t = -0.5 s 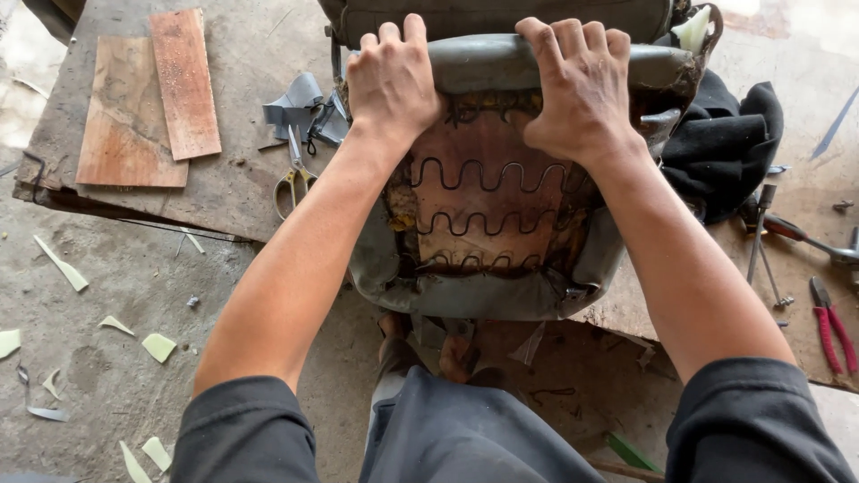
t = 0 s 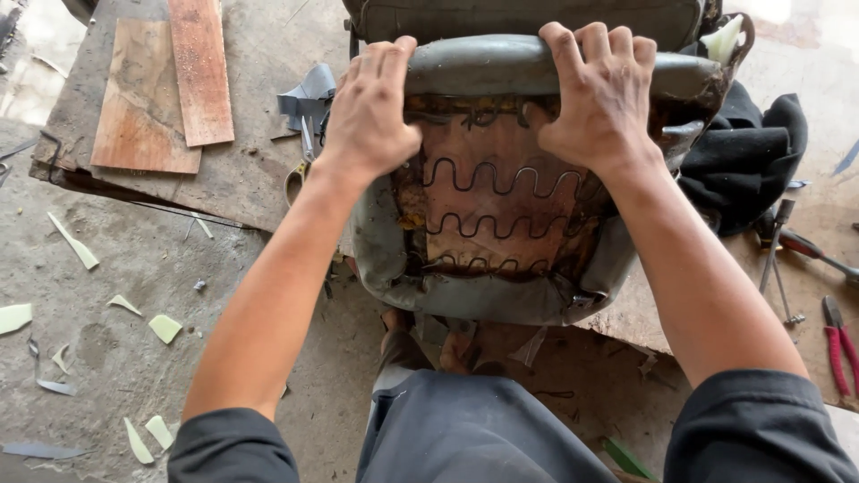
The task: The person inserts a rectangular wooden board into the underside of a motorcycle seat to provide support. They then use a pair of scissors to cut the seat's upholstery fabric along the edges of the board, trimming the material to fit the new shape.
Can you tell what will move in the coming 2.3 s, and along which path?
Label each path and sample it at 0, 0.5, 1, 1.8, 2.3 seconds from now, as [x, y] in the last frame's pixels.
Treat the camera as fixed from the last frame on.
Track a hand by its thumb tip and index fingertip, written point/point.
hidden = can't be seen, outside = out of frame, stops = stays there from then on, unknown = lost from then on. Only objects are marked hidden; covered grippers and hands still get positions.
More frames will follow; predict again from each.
left hand: [403, 119]/[413, 43] [393, 102]/[430, 45] [387, 120]/[429, 49] [391, 100]/[448, 38] [446, 106]/[517, 82]
right hand: [549, 118]/[552, 35] [554, 98]/[562, 47] [548, 182]/[605, 140] [556, 206]/[579, 212] [554, 204]/[593, 213]

